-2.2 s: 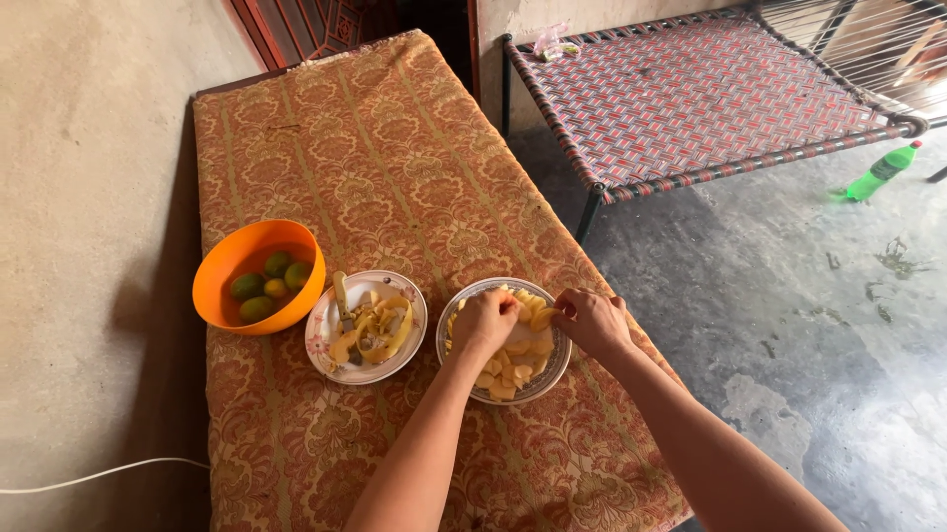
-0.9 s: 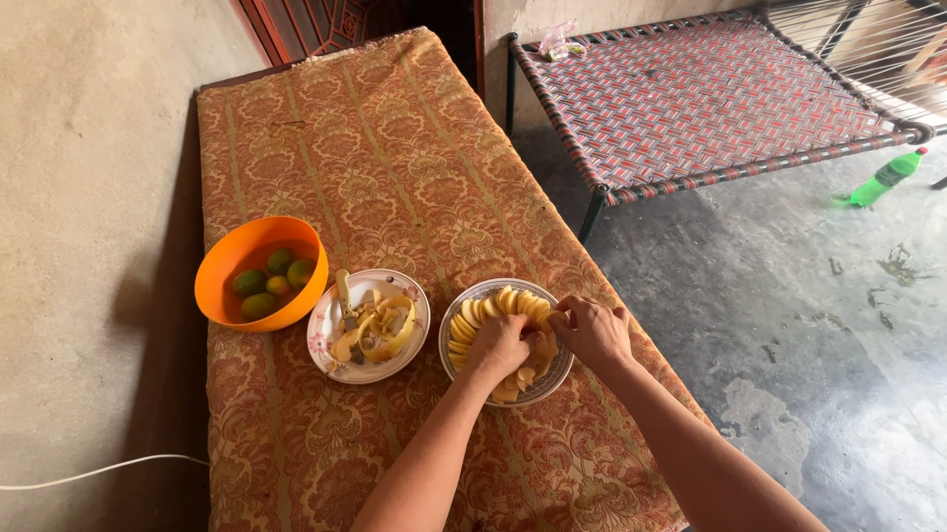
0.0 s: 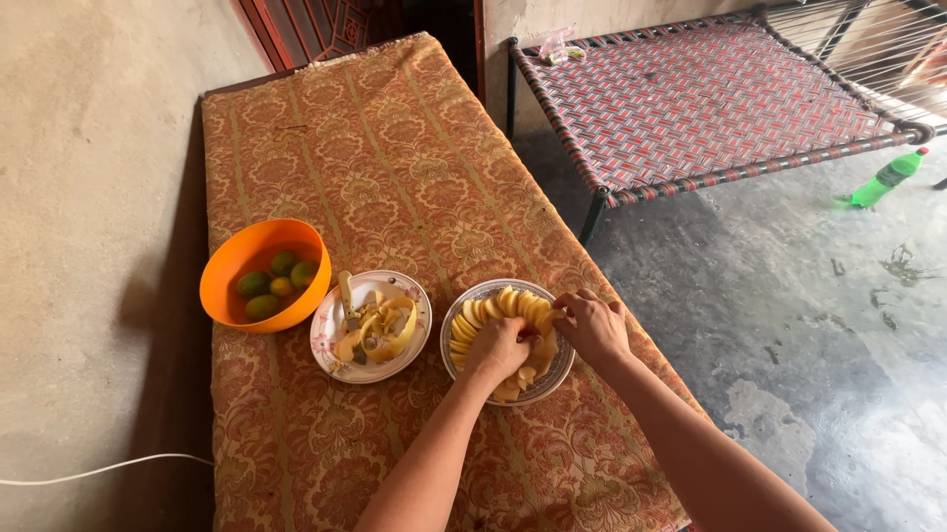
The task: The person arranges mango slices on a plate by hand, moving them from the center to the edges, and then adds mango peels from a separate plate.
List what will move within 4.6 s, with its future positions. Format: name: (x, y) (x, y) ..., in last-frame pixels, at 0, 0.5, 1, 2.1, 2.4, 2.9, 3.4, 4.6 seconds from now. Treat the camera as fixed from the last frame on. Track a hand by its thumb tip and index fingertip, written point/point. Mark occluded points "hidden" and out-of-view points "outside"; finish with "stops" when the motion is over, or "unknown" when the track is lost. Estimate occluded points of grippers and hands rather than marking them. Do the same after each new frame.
small mango slice: hidden (524, 338) (449, 361) (467, 346) hidden hidden hidden hidden
bunch of overlapping mango slices: (512, 301) (512, 301) (512, 301) (512, 301) (518, 313) (517, 305) (513, 308) (534, 310)
left hand: (532, 339)/(526, 339) (530, 336)/(525, 338) (439, 354)/(440, 349) (464, 337)/(460, 333) (497, 323)/(486, 294) (488, 319)/(496, 271) (476, 308)/(489, 289) (495, 309)/(529, 282)
right hand: (554, 318)/(558, 305) (559, 323)/(567, 306) (591, 369)/(601, 334) (584, 375)/(593, 345) (556, 336)/(561, 310) (520, 318)/(521, 285) (517, 316)/(517, 293) (530, 326)/(540, 290)

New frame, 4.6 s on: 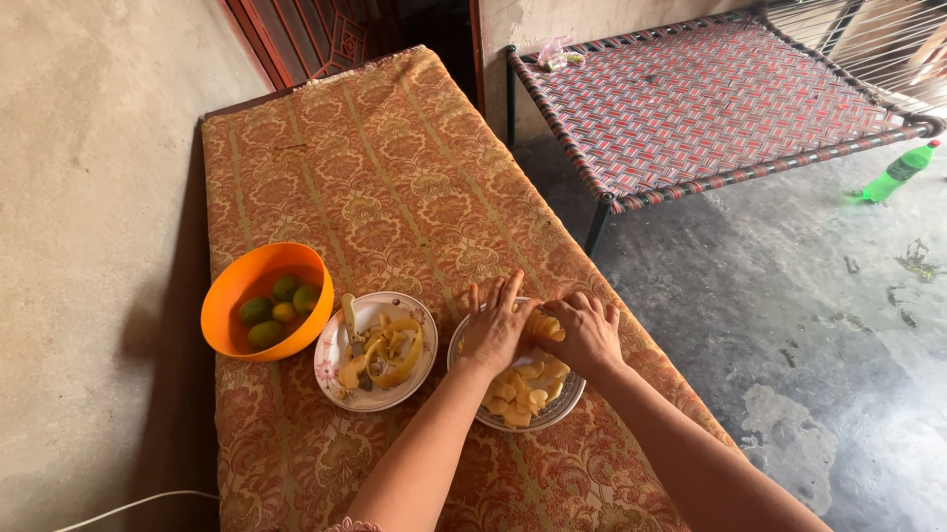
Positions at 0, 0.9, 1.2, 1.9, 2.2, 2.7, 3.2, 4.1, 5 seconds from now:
left hand: (501, 325)/(536, 296) (500, 313)/(521, 298) (496, 310)/(513, 302) (498, 309)/(513, 300) (501, 311)/(510, 307) (508, 322)/(516, 292) (497, 319)/(532, 305) (527, 323)/(526, 324) (523, 322)/(523, 319)
right hand: (538, 343)/(547, 305) (531, 330)/(537, 304) (529, 330)/(538, 309) (530, 331)/(531, 303) (530, 332)/(531, 304) (534, 327)/(544, 296) (554, 334)/(563, 317) (553, 333)/(553, 316) (547, 332)/(551, 316)

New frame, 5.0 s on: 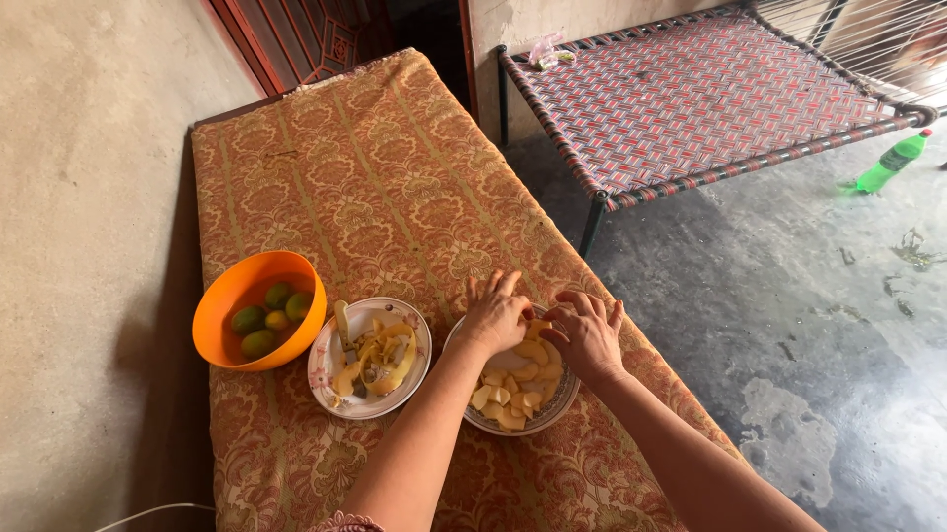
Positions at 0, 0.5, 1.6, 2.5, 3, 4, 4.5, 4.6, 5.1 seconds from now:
bunch of overlapping mango slices: (536, 327) (535, 325) (518, 327) (518, 327) (521, 325) (511, 316) stops
curved mango slice: (531, 350) (531, 350) (531, 350) (531, 350) (531, 350) (532, 358) (545, 345) (549, 348) (551, 352)
left hand: (519, 324)/(518, 321) (523, 313)/(513, 312) (499, 297)/(498, 279) (475, 332)/(472, 325) (500, 326)/(498, 322) (512, 358)/(510, 347) (532, 350)/(528, 343) (534, 350)/(531, 342) (538, 355)/(542, 341)
right hand: (542, 334)/(546, 318) (542, 331)/(548, 316) (574, 337)/(581, 315) (584, 384)/(594, 345) (581, 385)/(592, 345) (577, 385)/(587, 346) (578, 383)/(587, 347) (579, 384)/(586, 347) (560, 356)/(567, 349)

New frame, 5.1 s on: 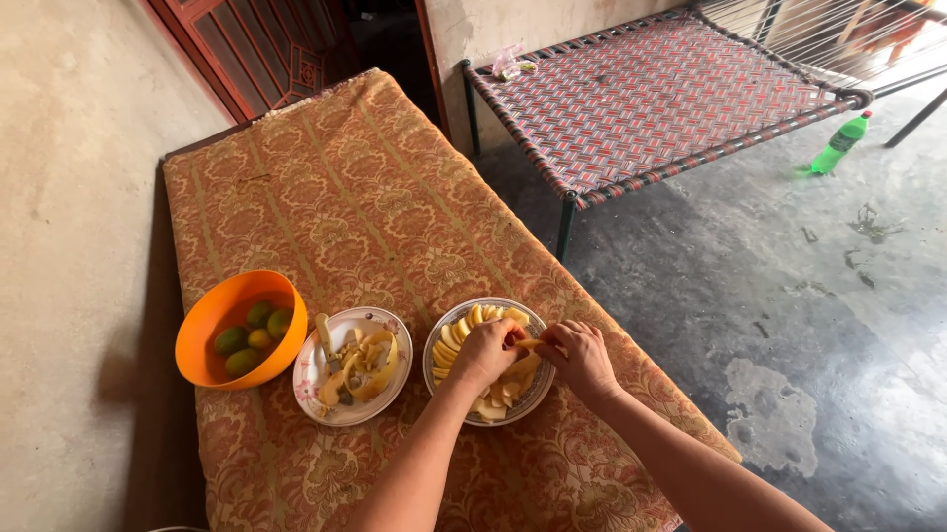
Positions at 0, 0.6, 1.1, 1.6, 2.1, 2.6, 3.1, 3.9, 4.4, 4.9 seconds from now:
left hand: (520, 349)/(521, 336) (516, 348)/(521, 342) (510, 336)/(511, 333) (512, 333)/(511, 332) (511, 336)/(512, 333) (500, 349)/(496, 350) (507, 348)/(501, 350) (516, 347)/(500, 351) stops

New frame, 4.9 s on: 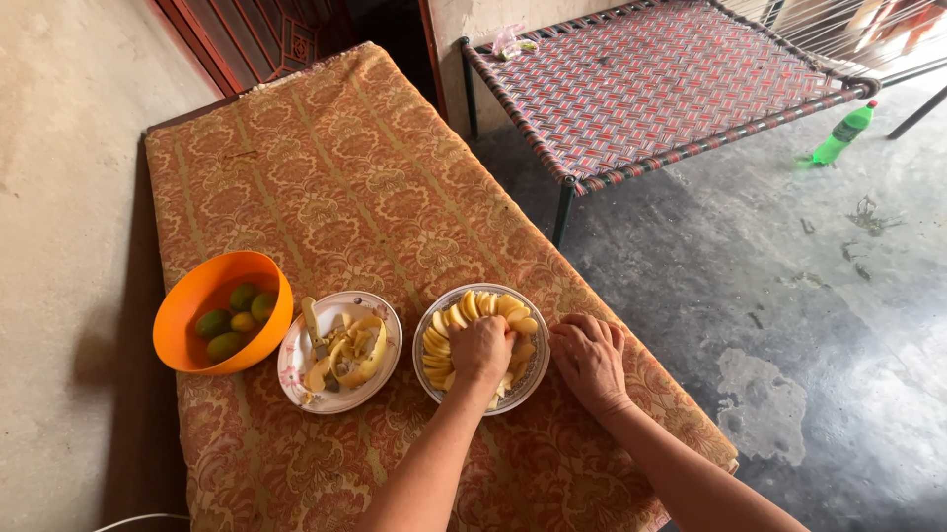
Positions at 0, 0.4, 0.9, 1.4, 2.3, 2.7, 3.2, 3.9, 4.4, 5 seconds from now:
pale mango slice: hidden hidden hidden hidden (507, 331) (458, 334) (506, 341) (509, 344) (502, 340) (511, 346)
left hand: (512, 331)/(501, 340) (512, 334)/(501, 339) (515, 339)/(497, 348) (515, 330)/(499, 335) (515, 330)/(501, 340) (454, 339)/(453, 338) (495, 346)/(497, 344) (513, 351)/(507, 345) (489, 341)/(492, 338) (484, 353)/(482, 357)
right hand: (553, 342)/(555, 327) (555, 341)/(557, 327) (552, 342)/(554, 328) (552, 344)/(552, 330) (555, 347)/(554, 332) (560, 347)/(556, 333) (562, 350)/(557, 335) (565, 364)/(547, 350) (519, 362)/(520, 348) (527, 353)/(528, 349)

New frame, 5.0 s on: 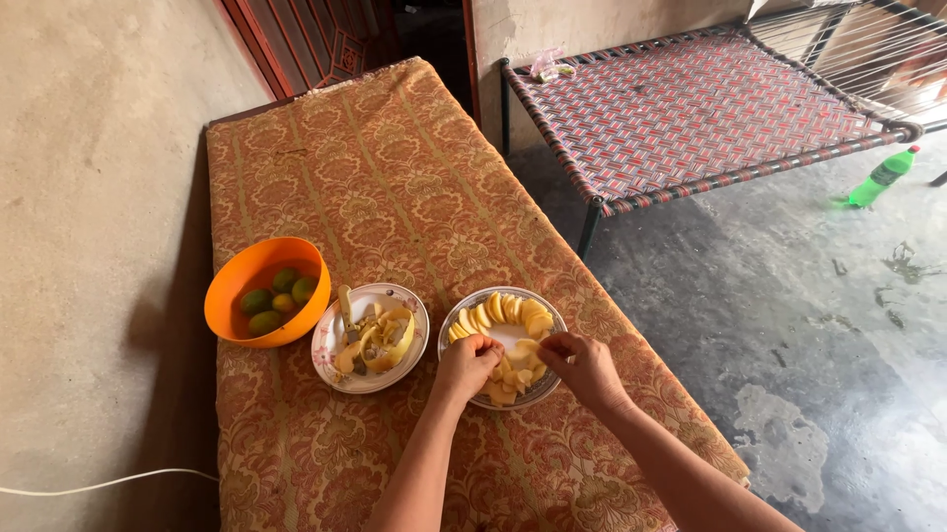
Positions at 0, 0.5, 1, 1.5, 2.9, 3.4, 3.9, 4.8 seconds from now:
pale mango slice: (527, 346) (543, 332) (538, 328) (538, 328) (538, 328) hidden hidden hidden
left hand: (501, 349)/(498, 353) (510, 344)/(507, 341) (524, 337)/(507, 343) (535, 338)/(513, 350) (511, 336)/(508, 339) (520, 330)/(522, 337) (528, 334)/(522, 340) (519, 359)/(524, 347)
right hand: (542, 352)/(543, 349) (556, 333)/(560, 331) (547, 327)/(553, 328) (559, 321)/(563, 320) (581, 347)/(581, 338) stops

